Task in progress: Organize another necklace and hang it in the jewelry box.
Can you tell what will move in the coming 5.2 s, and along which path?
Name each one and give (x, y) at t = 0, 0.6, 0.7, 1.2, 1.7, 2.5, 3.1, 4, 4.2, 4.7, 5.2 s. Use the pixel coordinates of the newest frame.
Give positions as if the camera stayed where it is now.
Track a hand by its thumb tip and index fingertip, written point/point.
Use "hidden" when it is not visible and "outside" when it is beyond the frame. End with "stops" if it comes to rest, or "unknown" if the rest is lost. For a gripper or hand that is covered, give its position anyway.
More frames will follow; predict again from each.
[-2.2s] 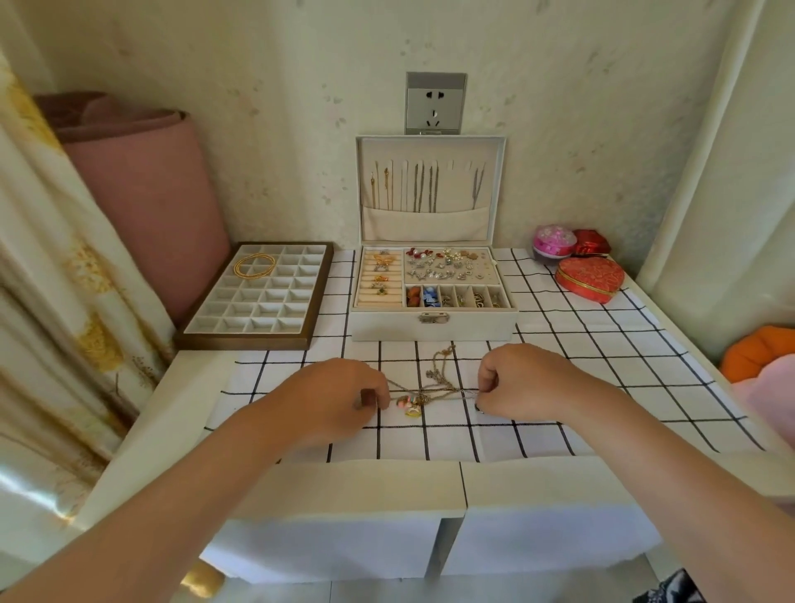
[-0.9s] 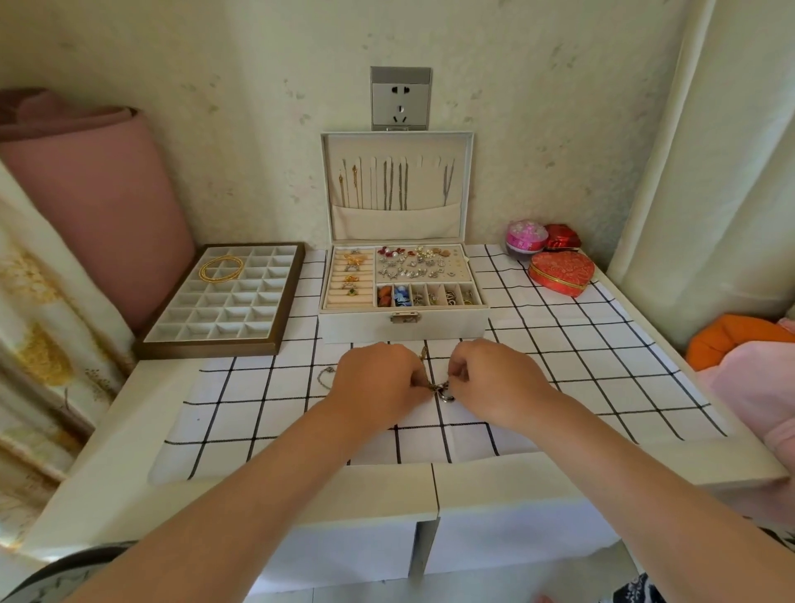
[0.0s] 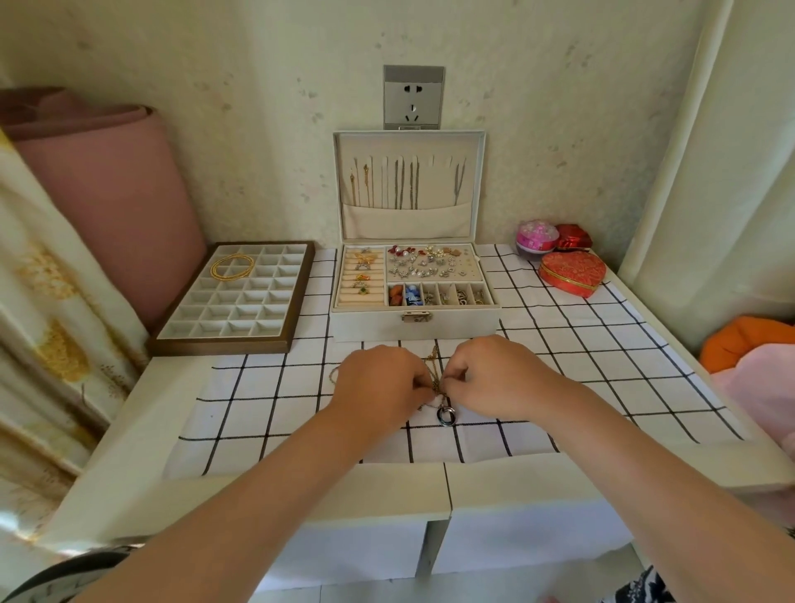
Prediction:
tangled bunch of pendant necklaces: (439, 393) (429, 393) (426, 393) (408, 386) (388, 384) (371, 389) (359, 404) (352, 414) (347, 409) (350, 399) (348, 391)
left hand: (437, 380)/(433, 384) (412, 358)/(421, 371) (402, 349)/(418, 361) (390, 359)/(404, 375) (332, 300)/(352, 319) (307, 383)/(280, 403) (334, 407)/(338, 408) (331, 404)/(336, 403) (331, 393)/(330, 390) (318, 378)/(338, 384) (308, 371)/(320, 371)
right hand: (444, 382)/(449, 395) (451, 384)/(456, 393) (449, 375)/(460, 388) (447, 341)/(436, 361) (450, 334)/(439, 348) (406, 351)/(392, 357) (385, 439)/(385, 442) (371, 392)/(373, 388) (353, 412)/(352, 409) (367, 357)/(365, 365) (386, 340)/(387, 353)

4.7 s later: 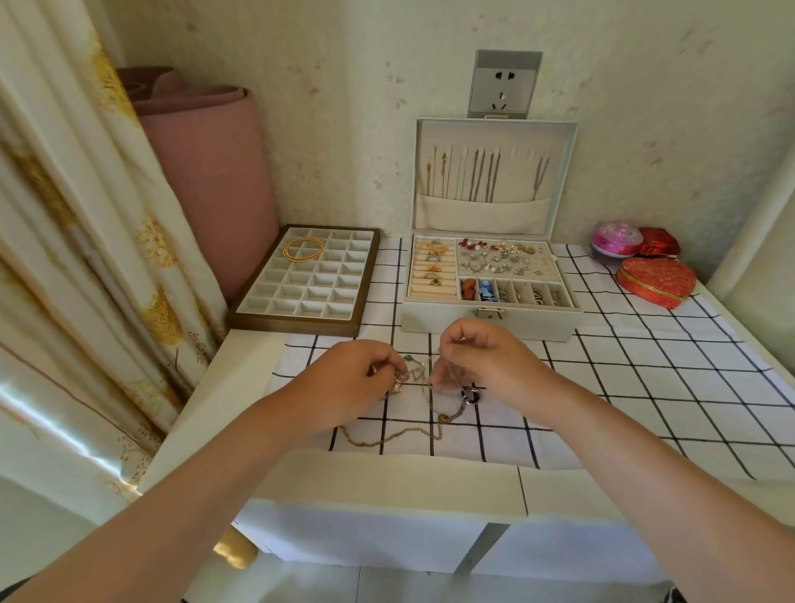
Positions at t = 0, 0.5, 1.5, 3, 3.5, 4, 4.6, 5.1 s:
tangled bunch of pendant necklaces: (422, 390) (419, 381) (393, 376) (414, 372) (420, 361) (447, 345) (441, 337) (429, 347)
left hand: (391, 366)/(410, 374) (381, 357)/(392, 359) (373, 339)/(381, 359) (400, 329)/(405, 361) (393, 335)/(388, 351) (391, 340)/(378, 355) (362, 316)/(347, 325) (352, 332)/(314, 358)
right hand: (442, 349)/(441, 358) (460, 335)/(461, 347) (397, 363)/(394, 361) (412, 336)/(439, 339) (431, 327)/(448, 324) (446, 321)/(464, 315) (456, 312)/(445, 304) (468, 289)/(470, 299)

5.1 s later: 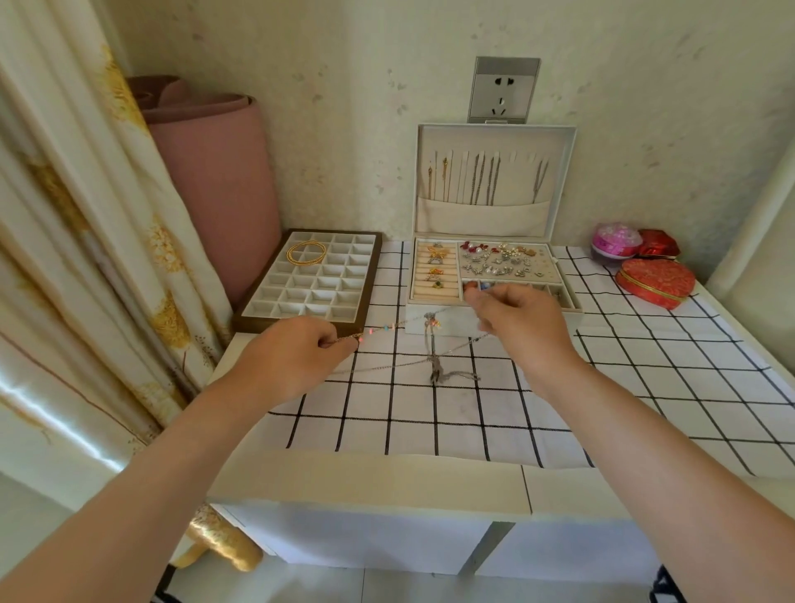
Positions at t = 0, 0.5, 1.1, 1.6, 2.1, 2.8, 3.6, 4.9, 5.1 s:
tangled bunch of pendant necklaces: (432, 348) (429, 353) (379, 375) (411, 374) (411, 372) (424, 346) (445, 362) (461, 368) (464, 368)
left hand: (357, 334)/(320, 360) (347, 323)/(335, 362) (288, 347)/(302, 355) (398, 387)/(400, 383) (394, 382)/(393, 379) (362, 368)/(367, 381) (451, 374)/(462, 356) (463, 337)/(466, 348) (451, 326)/(463, 335)
right hand: (470, 291)/(472, 301) (457, 307)/(464, 319) (427, 338)/(414, 318) (428, 368)/(422, 372) (423, 364)/(417, 361) (479, 308)/(465, 323) (472, 334)/(462, 341) (471, 362)/(477, 325) (483, 364)/(467, 345)

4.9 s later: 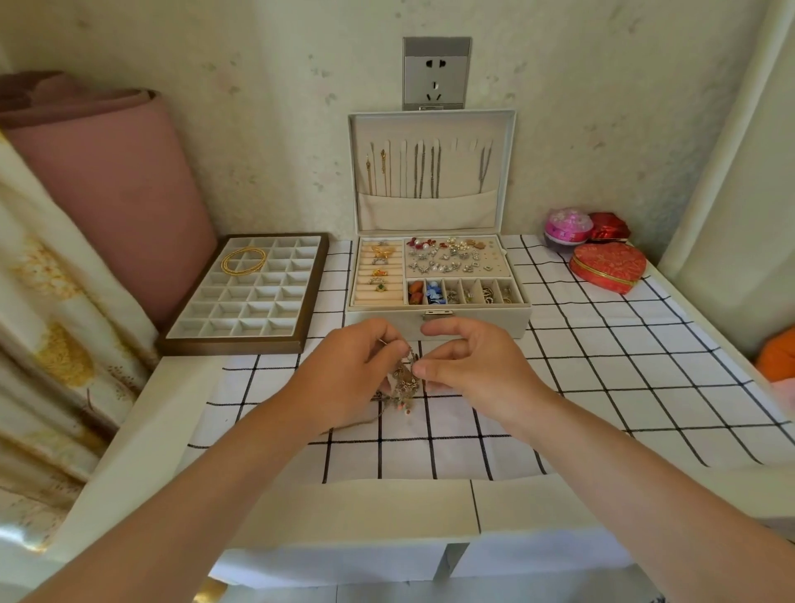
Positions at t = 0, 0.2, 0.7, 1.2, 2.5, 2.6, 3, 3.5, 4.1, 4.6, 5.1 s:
tangled bunch of pendant necklaces: (404, 379) (408, 379) (393, 375) (400, 391) (357, 370) (346, 371) (343, 371) (368, 372) (371, 376) (384, 363) (374, 382)
left hand: (404, 345)/(407, 357) (391, 334)/(402, 344) (371, 305)/(366, 322) (380, 303)/(374, 323) (332, 304)/(347, 318) (318, 316)/(331, 330) (297, 354)/(307, 346) (342, 366)/(355, 361) (362, 371)/(358, 373) (361, 345)/(367, 353) (351, 348)/(357, 355)
right hand: (413, 371)/(420, 330) (428, 372)/(411, 353) (424, 345)/(418, 349) (411, 347)/(398, 363) (369, 399)/(365, 380) (365, 400)/(362, 384) (424, 382)/(415, 383) (411, 376)/(403, 381) (410, 372)/(410, 375) (438, 321)/(419, 326) (423, 346)/(420, 367)

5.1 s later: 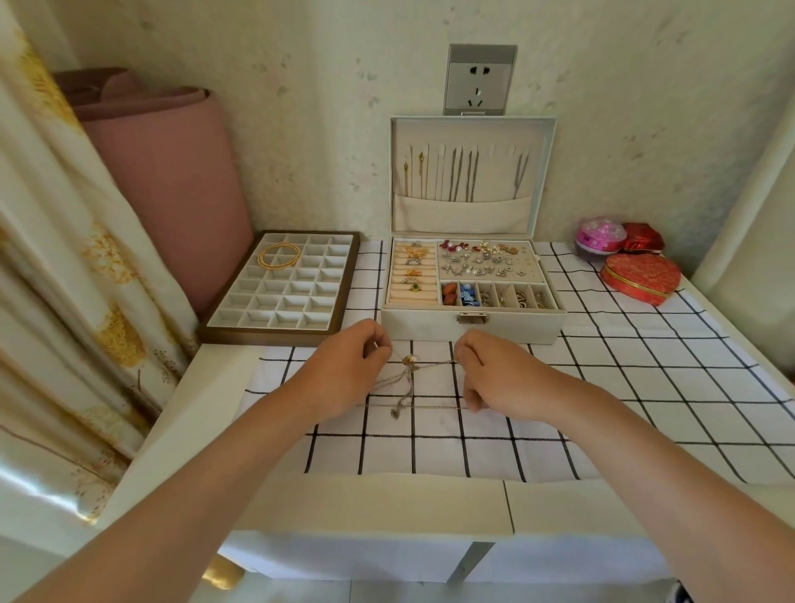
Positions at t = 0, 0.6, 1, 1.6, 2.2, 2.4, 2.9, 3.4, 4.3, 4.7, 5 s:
tangled bunch of pendant necklaces: (407, 379) (407, 389) (403, 388) (410, 372) (410, 377) (403, 384) (408, 379) (425, 360) (444, 385) (456, 348) (449, 340)
left hand: (386, 344)/(392, 351) (375, 373)/(383, 367) (397, 378)/(393, 370) (411, 340)/(414, 341) (398, 325)/(404, 341) (394, 321)/(401, 333) (355, 323)/(367, 327) (342, 340)/(379, 322) (372, 358)/(400, 307) (362, 304)/(372, 285) (339, 300)/(327, 322)
right hand: (457, 346)/(453, 367) (460, 373)/(452, 377) (401, 374)/(399, 368) (426, 329)/(419, 335) (417, 357)/(407, 338) (415, 368)/(407, 346) (451, 315)/(438, 312) (486, 289)/(476, 281) (456, 372)/(451, 378) (470, 317)/(467, 335) (487, 291)/(479, 306)

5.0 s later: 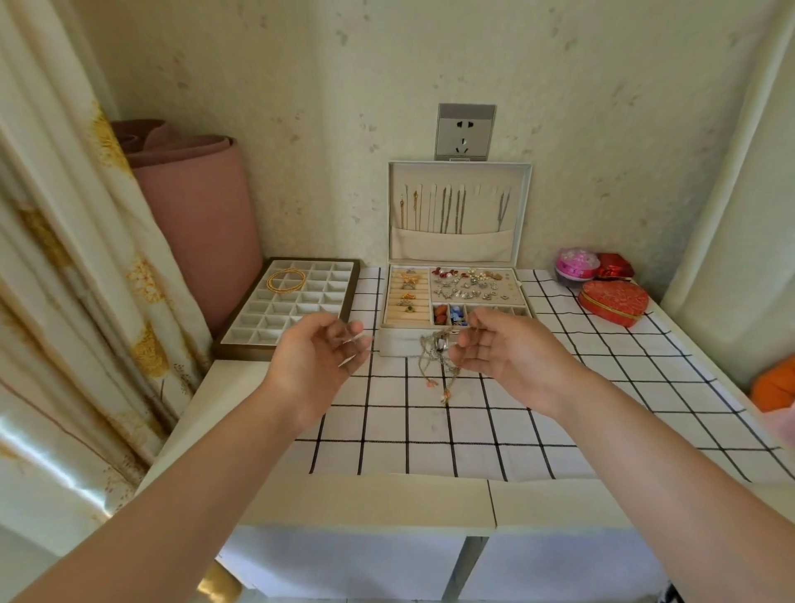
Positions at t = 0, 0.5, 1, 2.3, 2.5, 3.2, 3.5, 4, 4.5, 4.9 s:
tangled bunch of pendant necklaces: (439, 353) (426, 401) (417, 399) (421, 384) (415, 387) (412, 374) (411, 378) (408, 388) stops
left hand: (343, 318)/(334, 336) (360, 358)/(363, 318) (396, 341)/(410, 345) (421, 367)/(439, 377) (417, 365)/(435, 371) (408, 338)/(408, 334) (407, 346)/(425, 343) (416, 342)/(425, 345) (386, 342)/(398, 347) (382, 335)/(382, 345)
right hand: (472, 312)/(464, 323) (447, 322)/(442, 341) (447, 353)/(445, 351) (447, 374)/(429, 349) (438, 379)/(434, 378) (443, 333)/(430, 345) (445, 332)/(431, 347) (428, 345)/(431, 343) (428, 356)/(426, 340) (465, 342)/(451, 348)

